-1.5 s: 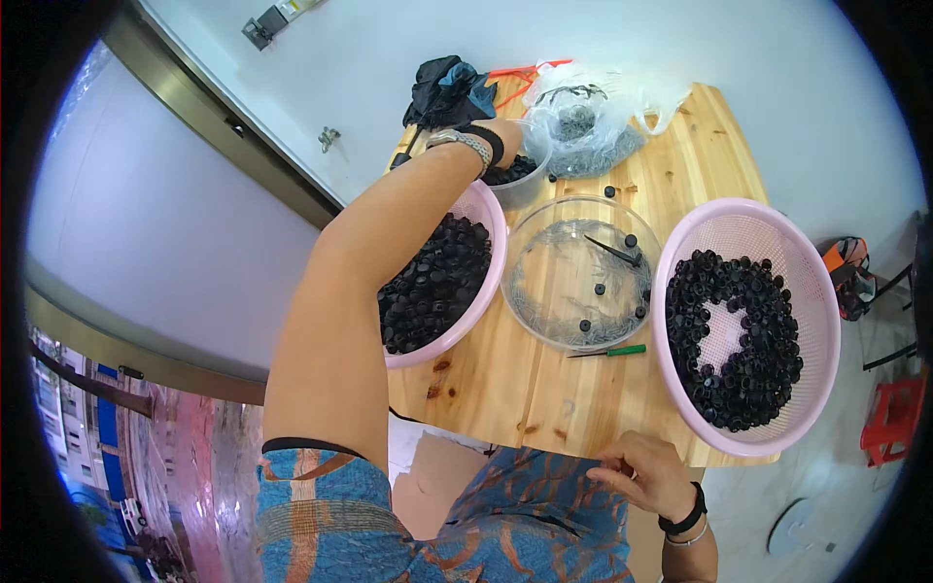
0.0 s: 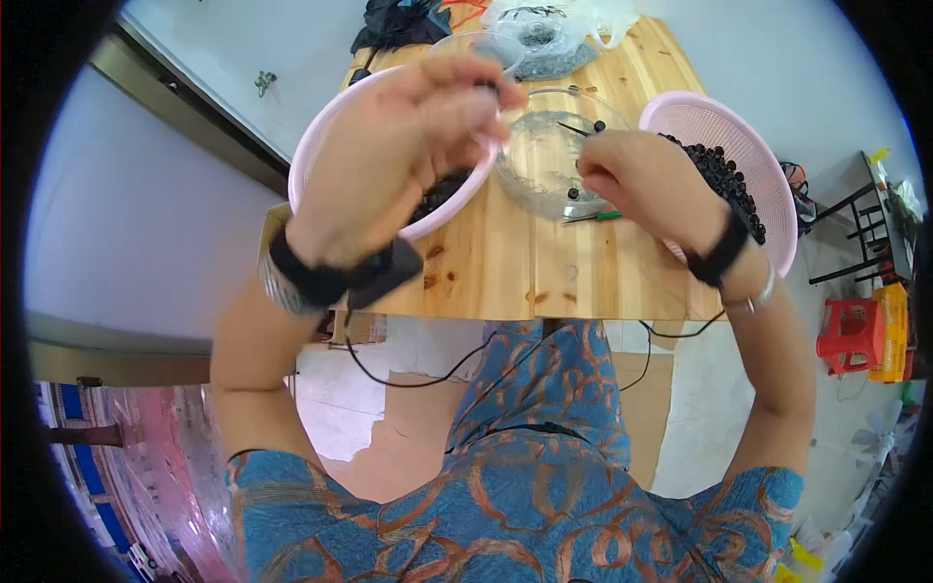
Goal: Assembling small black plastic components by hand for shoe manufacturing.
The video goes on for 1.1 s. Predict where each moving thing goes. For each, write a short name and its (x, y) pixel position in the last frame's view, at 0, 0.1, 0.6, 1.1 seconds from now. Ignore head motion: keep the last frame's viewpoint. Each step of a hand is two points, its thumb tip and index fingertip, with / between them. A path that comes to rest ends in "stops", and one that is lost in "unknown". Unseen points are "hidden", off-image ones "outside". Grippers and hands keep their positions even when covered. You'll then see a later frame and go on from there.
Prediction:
small black plastic component: (487, 92) (452, 217) (482, 300) (481, 275)
left hand: (473, 93)/(498, 68) (435, 228)/(461, 196) (478, 309)/(487, 291) (477, 289)/(485, 263)
right hand: (600, 182)/(603, 178) (564, 151)/(563, 150) (568, 176)/(565, 157) (556, 152)/(561, 145)

